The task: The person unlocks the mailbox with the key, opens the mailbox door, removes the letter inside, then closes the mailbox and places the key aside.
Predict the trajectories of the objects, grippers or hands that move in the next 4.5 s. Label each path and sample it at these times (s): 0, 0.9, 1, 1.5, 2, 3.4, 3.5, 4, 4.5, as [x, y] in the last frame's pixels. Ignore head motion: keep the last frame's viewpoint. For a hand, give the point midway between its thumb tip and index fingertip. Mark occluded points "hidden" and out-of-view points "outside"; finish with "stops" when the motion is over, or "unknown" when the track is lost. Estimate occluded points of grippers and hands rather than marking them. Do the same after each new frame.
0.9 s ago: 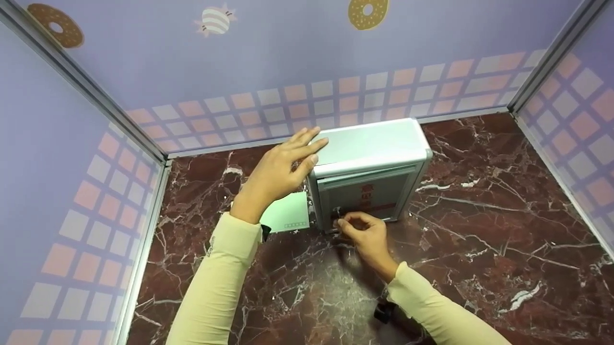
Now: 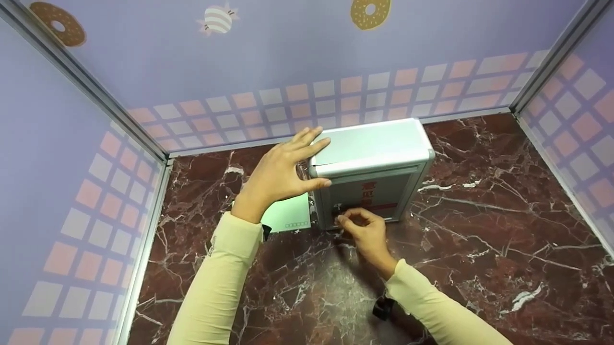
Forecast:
small metal key: [339, 212] [338, 212] [338, 212] [338, 211] [337, 211] [338, 211] [338, 212] [340, 215] [366, 216]
right hand: [337, 214] [336, 213] [336, 213] [334, 213] [333, 214] [333, 216] [333, 217] [336, 223] [361, 223]

